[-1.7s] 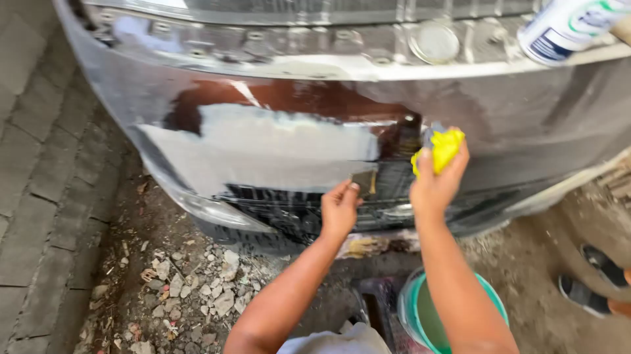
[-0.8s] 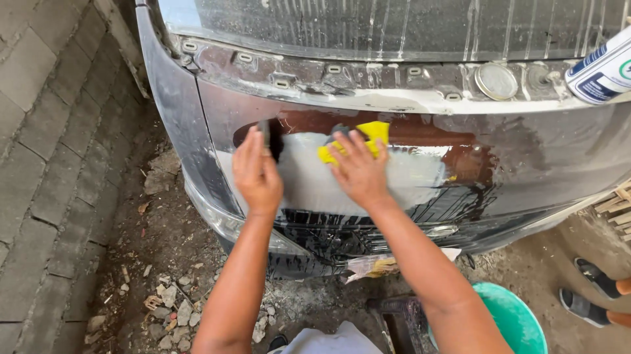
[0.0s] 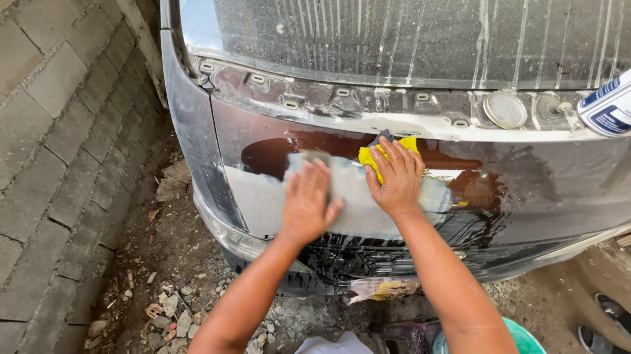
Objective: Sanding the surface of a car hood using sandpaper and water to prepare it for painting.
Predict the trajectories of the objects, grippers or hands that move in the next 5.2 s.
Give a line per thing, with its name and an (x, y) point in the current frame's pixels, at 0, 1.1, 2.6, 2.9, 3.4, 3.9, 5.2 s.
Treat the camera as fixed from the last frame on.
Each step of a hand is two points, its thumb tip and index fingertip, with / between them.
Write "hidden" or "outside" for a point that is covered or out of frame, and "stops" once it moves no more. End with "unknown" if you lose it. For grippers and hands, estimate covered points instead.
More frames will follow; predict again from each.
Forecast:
gray sandpaper piece: (315, 162) (340, 132) (276, 158) (262, 159) (255, 159) (282, 167) (261, 160)
yellow and gray cloth: (387, 148) (420, 141) (350, 144) (296, 138) (303, 136) (313, 135) (329, 134)
left hand: (340, 201)/(323, 167) (364, 164)/(346, 134) (310, 181)/(281, 158) (298, 177)/(267, 158) (293, 178)/(261, 158) (301, 196)/(276, 167) (284, 189)/(269, 162)
right hand: (368, 167)/(373, 149) (400, 158)/(404, 141) (335, 159)/(335, 143) (287, 163)/(279, 151) (294, 159)/(283, 145) (297, 153)/(294, 138) (314, 148)/(312, 133)

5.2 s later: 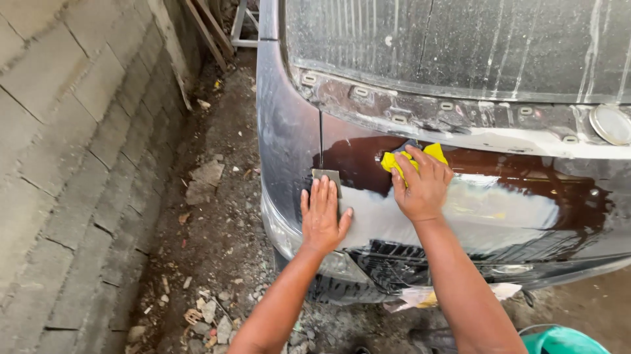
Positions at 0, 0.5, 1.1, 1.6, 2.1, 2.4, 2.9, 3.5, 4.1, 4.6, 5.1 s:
gray sandpaper piece: (326, 181) (363, 199) (314, 174) (342, 180) (374, 197) (325, 180) (358, 189) (349, 184) (319, 174) (338, 178) (363, 189)
left hand: (351, 212)/(336, 184) (369, 229)/(357, 197) (345, 202)/(323, 176) (362, 210)/(337, 180) (381, 232)/(372, 199) (354, 207)/(328, 180) (372, 221)/(352, 189) (369, 223)/(362, 192) (348, 203)/(324, 176) (364, 211)/(338, 181) (380, 224)/(362, 190)

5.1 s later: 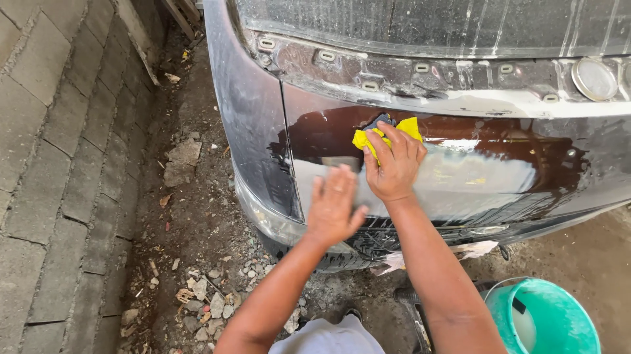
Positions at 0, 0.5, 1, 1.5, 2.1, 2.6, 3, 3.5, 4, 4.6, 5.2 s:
gray sandpaper piece: (339, 166) (354, 172) (351, 175) (333, 166) (289, 158) (303, 163) (293, 161) (302, 159) (320, 163) (348, 177) (288, 156)
left hand: (359, 201)/(338, 167) (366, 209)/(353, 173) (363, 217)/(355, 180) (352, 208)/(347, 175) (325, 187)/(298, 160) (335, 194)/(307, 166) (329, 191)/(302, 164) (334, 189)/(306, 161) (348, 196)/(320, 166) (365, 217)/(359, 183) (326, 189)/(310, 160)

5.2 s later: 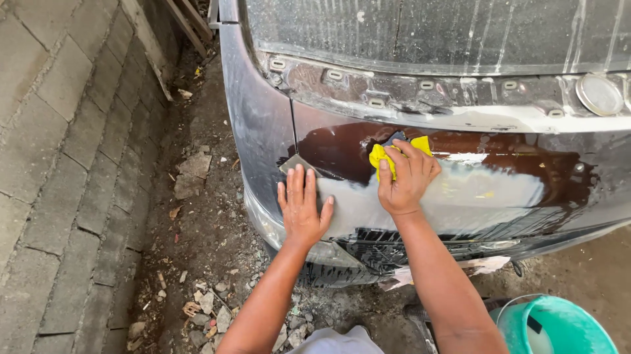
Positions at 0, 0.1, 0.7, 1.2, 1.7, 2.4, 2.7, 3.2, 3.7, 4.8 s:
gray sandpaper piece: (298, 168) (321, 172) (360, 186) (335, 180) (309, 174) (368, 191) (314, 173) (323, 179) (331, 179) (364, 193)
yellow and gray cloth: (398, 152) (400, 152) (401, 150) (401, 151) (404, 150) (399, 153) (450, 161) (449, 162) stops
left hand: (334, 201)/(319, 172) (348, 203)/(324, 172) (374, 226)/(368, 193) (357, 220)/(350, 187) (341, 207)/(324, 177) (387, 229)/(373, 195) (355, 201)/(326, 176) (361, 203)/(328, 178) (369, 206)/(336, 180) (381, 229)/(372, 198)
right hand: (383, 159)/(387, 149) (384, 160)/(388, 149) (385, 159)/(389, 148) (385, 160)/(389, 149) (385, 160)/(390, 150) (383, 168)/(386, 154) (432, 171)/(438, 159) (430, 175)/(436, 162) stops

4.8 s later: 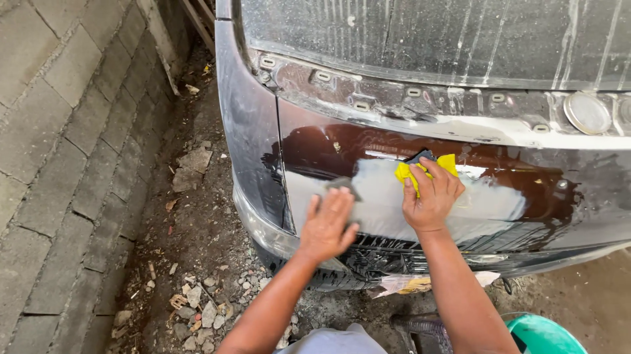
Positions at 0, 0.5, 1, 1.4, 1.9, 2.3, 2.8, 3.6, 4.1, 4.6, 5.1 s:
gray sandpaper piece: (342, 191) (326, 184) (315, 178) (362, 190) (338, 184) (356, 193) (283, 171) (322, 173) (367, 179) (394, 200) (382, 194)
yellow and gray cloth: (424, 168) (422, 168) (423, 168) (425, 169) (424, 168) (424, 168) (316, 157) (437, 160) (435, 162) (435, 163) (441, 155)
left hand: (357, 227)/(349, 196) (344, 216)/(330, 185) (338, 210)/(320, 180) (371, 225)/(368, 194) (355, 219)/(345, 188) (366, 231)/(360, 199) (320, 204)/(295, 177) (351, 208)/(331, 178) (387, 214)/(375, 180) (391, 231)/(390, 198) (385, 227)/(388, 197)
right hand: (407, 177)/(412, 166) (406, 179)/(411, 166) (407, 178)/(413, 167) (408, 178)/(413, 167) (407, 179)/(411, 166) (406, 178)/(412, 166) (304, 183)/(296, 166) (417, 168)/(426, 156) (415, 170)/(423, 157) (418, 171)/(424, 158) (424, 165)/(430, 150)

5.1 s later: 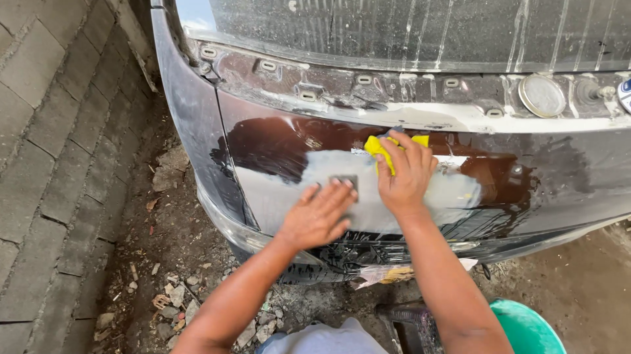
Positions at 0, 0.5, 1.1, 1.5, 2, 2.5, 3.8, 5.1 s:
gray sandpaper piece: (343, 187) (326, 156) (361, 191) (368, 195) (304, 161) (262, 168) (402, 161) (492, 178)
yellow and gray cloth: (395, 145) (399, 147) (400, 147) (400, 146) (402, 148) (345, 156) (334, 161) (377, 141)
left hand: (347, 221)/(349, 189) (339, 200)/(340, 165) (354, 225)/(363, 188) (358, 231)/(369, 196) (323, 203)/(316, 170) (296, 195)/(269, 167) (337, 175)/(326, 150) (374, 163)/(379, 138)
right hand: (379, 156)/(384, 141) (381, 157)/(388, 143) (384, 154)/(391, 140) (385, 154)/(392, 140) (383, 156)/(392, 141) (333, 173)/(329, 156) (371, 195)/(392, 163) (434, 189)/(469, 169)

